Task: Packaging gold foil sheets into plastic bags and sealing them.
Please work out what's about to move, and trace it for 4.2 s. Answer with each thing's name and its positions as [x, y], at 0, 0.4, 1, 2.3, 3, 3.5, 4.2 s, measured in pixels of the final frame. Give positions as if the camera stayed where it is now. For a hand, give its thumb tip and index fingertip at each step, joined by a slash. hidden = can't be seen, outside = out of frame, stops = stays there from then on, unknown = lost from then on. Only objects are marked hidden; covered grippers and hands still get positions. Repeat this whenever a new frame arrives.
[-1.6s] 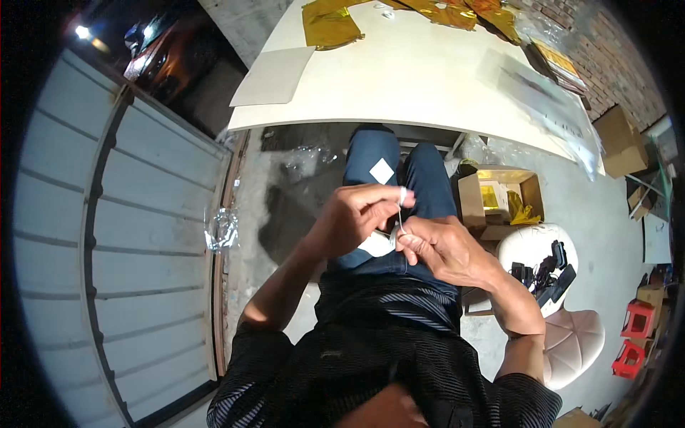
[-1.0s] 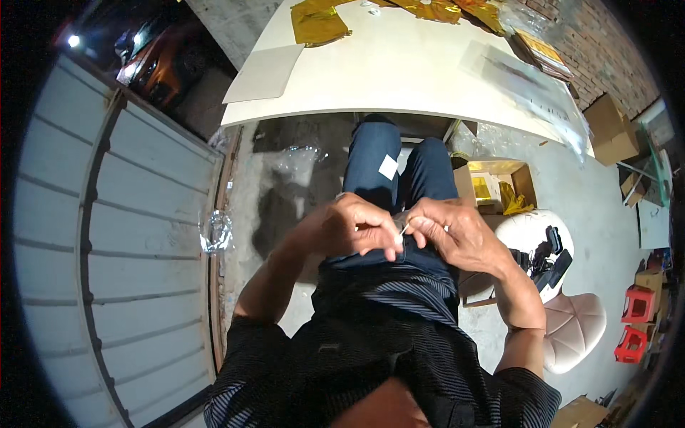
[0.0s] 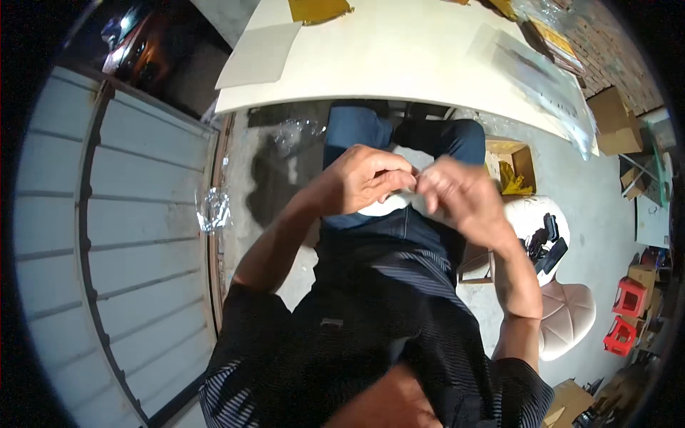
white ribbon strand: [415, 178] [435, 160] [438, 116] outside hidden hidden hidden
left hand: [409, 175]/[417, 176] [422, 163]/[429, 157] [438, 124]/[441, 118] [382, 40]/[371, 30] [391, 56]/[385, 48] [390, 168]/[390, 171] [389, 194]/[388, 196]
right hand: [425, 177]/[425, 194] [444, 145]/[434, 168] [448, 111]/[450, 130] outside outside [452, 188]/[443, 182] [406, 202]/[411, 203]

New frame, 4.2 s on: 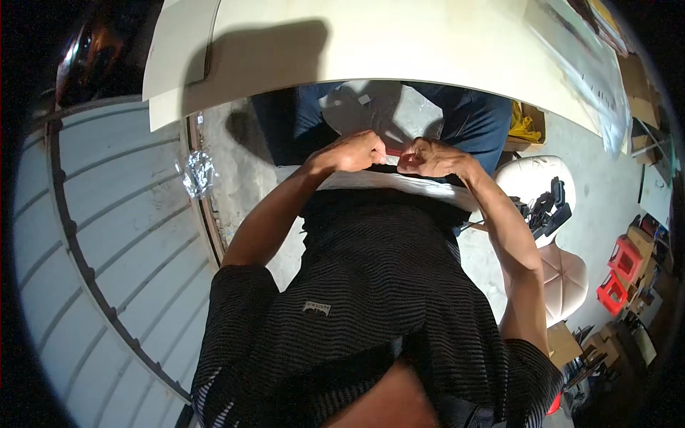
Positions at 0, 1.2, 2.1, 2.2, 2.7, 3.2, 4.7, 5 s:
white ribbon strand: hidden hidden [392, 163] [391, 160] [404, 157] [409, 150] [412, 119] [407, 112]
left hand: [378, 160]/[378, 160] [378, 158]/[383, 164] [383, 154]/[386, 161] [383, 150]/[388, 158] [397, 163]/[394, 161] [398, 151]/[394, 156] [400, 115]/[413, 108] [399, 115]/[414, 116]
right hand: [399, 171]/[405, 167] [398, 171]/[401, 167] [399, 174]/[401, 168] [399, 172]/[400, 167] [404, 160]/[402, 160] [409, 144]/[401, 145] [423, 131]/[419, 141] [421, 138]/[419, 151]

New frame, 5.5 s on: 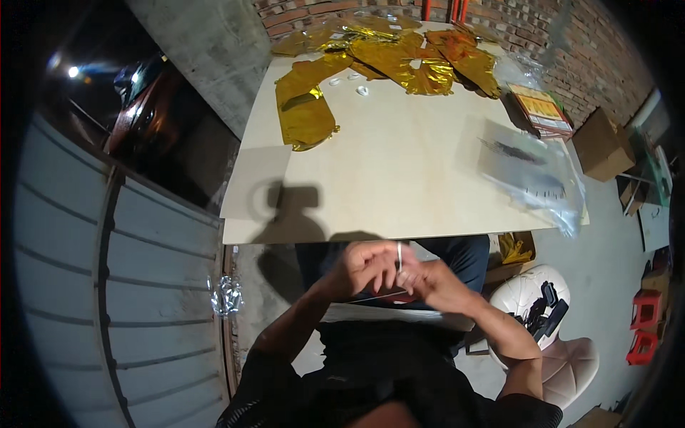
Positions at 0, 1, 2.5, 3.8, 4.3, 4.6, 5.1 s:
white ribbon strand: [399, 257] [415, 250] [413, 227] [418, 264] [414, 271] [413, 281] [420, 282]
left hand: [391, 265]/[409, 265] [400, 264]/[417, 254] [406, 245]/[422, 228] [412, 272]/[396, 278] [409, 288]/[401, 290] [407, 292]/[404, 297] [413, 291]/[410, 299]
right hand: [409, 271]/[410, 279] [420, 254]/[415, 265] [413, 254]/[409, 266] [424, 270]/[412, 262] [419, 279]/[413, 272] [417, 287]/[416, 280] [418, 290]/[420, 282]

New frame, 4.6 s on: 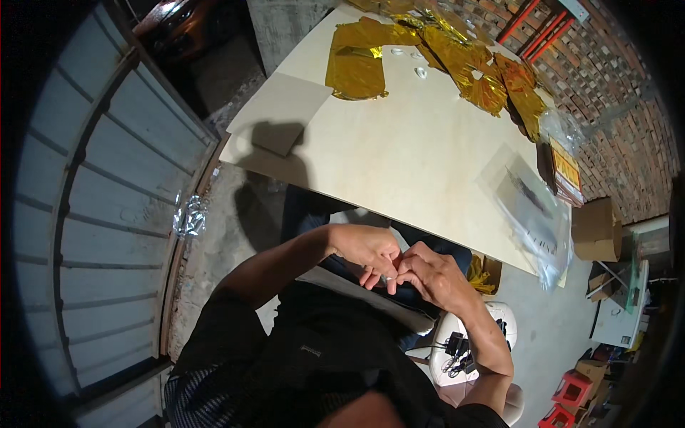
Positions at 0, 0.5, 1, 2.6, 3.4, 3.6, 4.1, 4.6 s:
white ribbon strand: [397, 269] [405, 273] [420, 259] [405, 60] stops
white ribbon strand: hidden hidden hidden hidden hidden hidden [377, 287] [384, 269]
left hand: [394, 277]/[388, 282] [402, 278]/[394, 285] [415, 254]/[412, 258] [379, 189]/[382, 179] [365, 275]/[363, 274] [360, 287]/[359, 285] [361, 292]/[362, 284] [387, 263]/[384, 263]
right hand: [404, 276]/[406, 268] [407, 279]/[412, 272] [421, 258]/[425, 255] [429, 60]/[427, 64] [395, 300]/[391, 298] [389, 301]/[387, 295] [392, 287]/[393, 285] [394, 273]/[391, 272]

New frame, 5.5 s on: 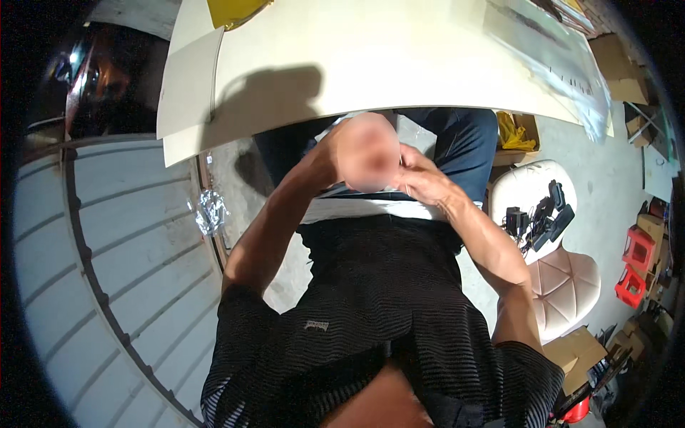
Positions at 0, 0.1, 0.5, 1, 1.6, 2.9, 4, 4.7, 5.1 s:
white ribbon strand: [405, 186] [401, 182] [390, 168] [396, 147] [411, 124] [373, 89] [411, 113] [395, 83] [409, 99]
left hand: [393, 137]/[392, 150] [391, 138]/[390, 147] [373, 169]/[373, 175] [389, 140]/[395, 128] [396, 156]/[411, 157] [344, 119]/[376, 122] [394, 128]/[410, 117] [389, 115]/[403, 75] [410, 131]/[410, 97]
right hand: [385, 166]/[367, 160] [378, 175]/[367, 173] [396, 163]/[393, 161] [402, 158]/[397, 165] [410, 150]/[410, 162] [403, 136]/[398, 146] [413, 116]/[414, 135] [409, 103]/[401, 117] [412, 121]/[419, 117]

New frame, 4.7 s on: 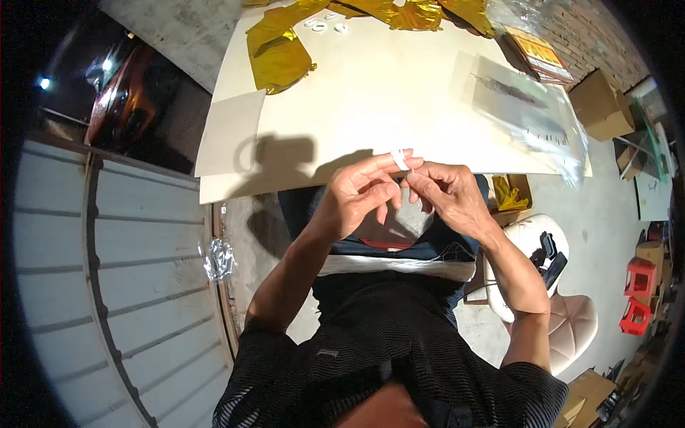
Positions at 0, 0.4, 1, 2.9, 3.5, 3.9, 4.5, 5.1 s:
white ribbon strand: [400, 159] [411, 171] [406, 190] [346, 22] [344, 23] hidden hidden hidden
white ribbon strand: hidden hidden hidden hidden hidden hidden [434, 259] [402, 252]
left hand: [395, 184]/[406, 153] [410, 197]/[411, 170] [401, 194]/[402, 201] [350, 143]/[347, 135] [343, 143]/[345, 135] [375, 217]/[375, 213] [383, 255]/[382, 255] [387, 255]/[387, 253]
right hand: [410, 175]/[404, 186] [413, 189]/[418, 186] [414, 200]/[404, 174] [356, 15]/[364, 18] [381, 10]/[378, 12] [435, 231]/[429, 232] [429, 246]/[424, 242] [415, 248]/[416, 248]

